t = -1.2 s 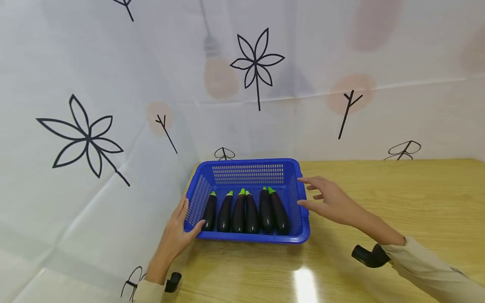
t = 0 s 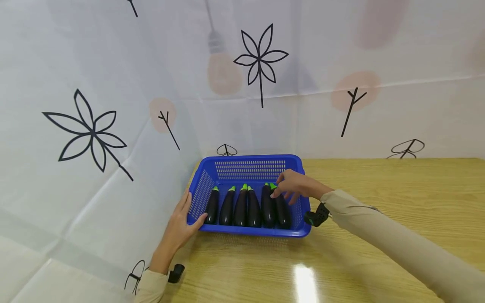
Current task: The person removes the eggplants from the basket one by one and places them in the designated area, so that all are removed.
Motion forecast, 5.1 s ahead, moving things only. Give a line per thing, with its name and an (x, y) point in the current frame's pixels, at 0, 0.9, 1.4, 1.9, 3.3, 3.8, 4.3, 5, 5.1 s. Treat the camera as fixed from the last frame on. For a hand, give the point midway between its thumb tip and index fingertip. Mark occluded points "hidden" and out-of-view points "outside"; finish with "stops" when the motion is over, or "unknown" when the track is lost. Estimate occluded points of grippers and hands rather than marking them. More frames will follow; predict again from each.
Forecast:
dark purple eggplant with green stem: (282, 210) (280, 210) (276, 202) (278, 192) (296, 187) (307, 185) (314, 185) (318, 187) (319, 187)
right hand: (281, 191) (282, 198) (278, 195) (281, 185) (302, 178) (312, 176) (320, 175) (325, 178) (326, 179)

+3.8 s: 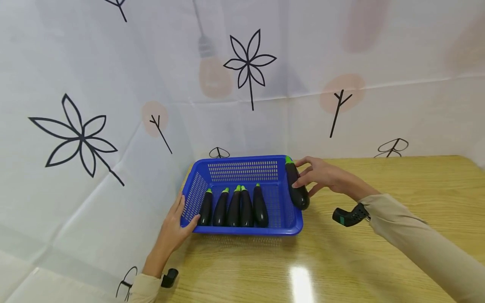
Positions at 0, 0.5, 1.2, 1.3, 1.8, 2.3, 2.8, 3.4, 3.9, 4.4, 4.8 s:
dark purple eggplant with green stem: (297, 184) (303, 184) (308, 186) (309, 186) (310, 189) (310, 191) stops
right hand: (302, 176) (309, 174) (315, 177) (315, 178) (316, 180) (316, 183) (316, 185) (315, 186) (314, 187) (312, 188) (309, 187)

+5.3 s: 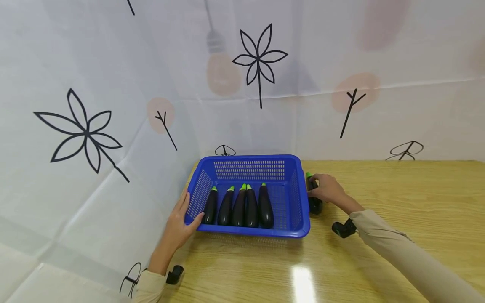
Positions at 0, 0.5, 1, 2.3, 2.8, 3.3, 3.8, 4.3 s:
right hand: (316, 187) (314, 187) (315, 188) (315, 179) (307, 176) (293, 178) (280, 185) (274, 191)

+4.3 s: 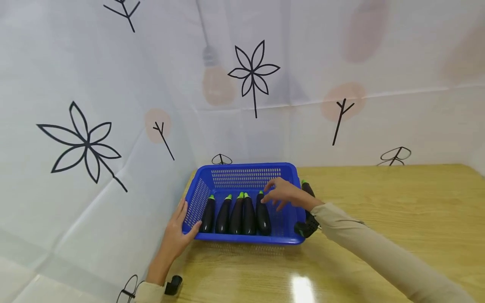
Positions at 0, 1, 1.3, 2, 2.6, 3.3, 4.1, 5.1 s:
dark purple eggplant with green stem: (263, 215) (263, 215) (263, 214) (266, 210) (267, 205) (271, 200) (283, 197) (304, 196)
right hand: (270, 197) (266, 205) (266, 204) (269, 199) (271, 194) (276, 188) (287, 183) (310, 182)

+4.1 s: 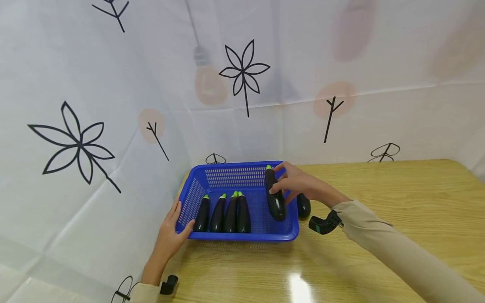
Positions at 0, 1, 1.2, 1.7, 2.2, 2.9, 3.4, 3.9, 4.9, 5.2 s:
dark purple eggplant with green stem: (274, 194) (295, 192) (299, 194) (307, 194) (315, 194) (321, 195) (320, 195) (320, 196) stops
right hand: (279, 180) (301, 179) (304, 179) (313, 179) (321, 180) (325, 183) (324, 183) (324, 184) (325, 188) (325, 189)

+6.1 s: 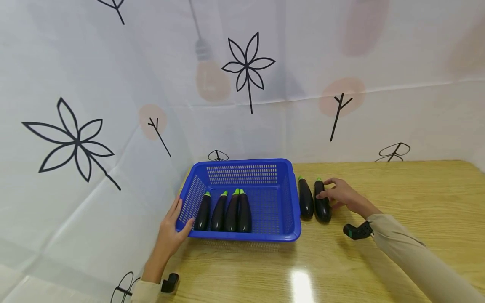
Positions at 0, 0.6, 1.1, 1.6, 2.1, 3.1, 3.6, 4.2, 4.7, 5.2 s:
right hand: (328, 190) (330, 187) (329, 180) (321, 177) (311, 176) (287, 182) (272, 190) (261, 197) (256, 200) (250, 205)

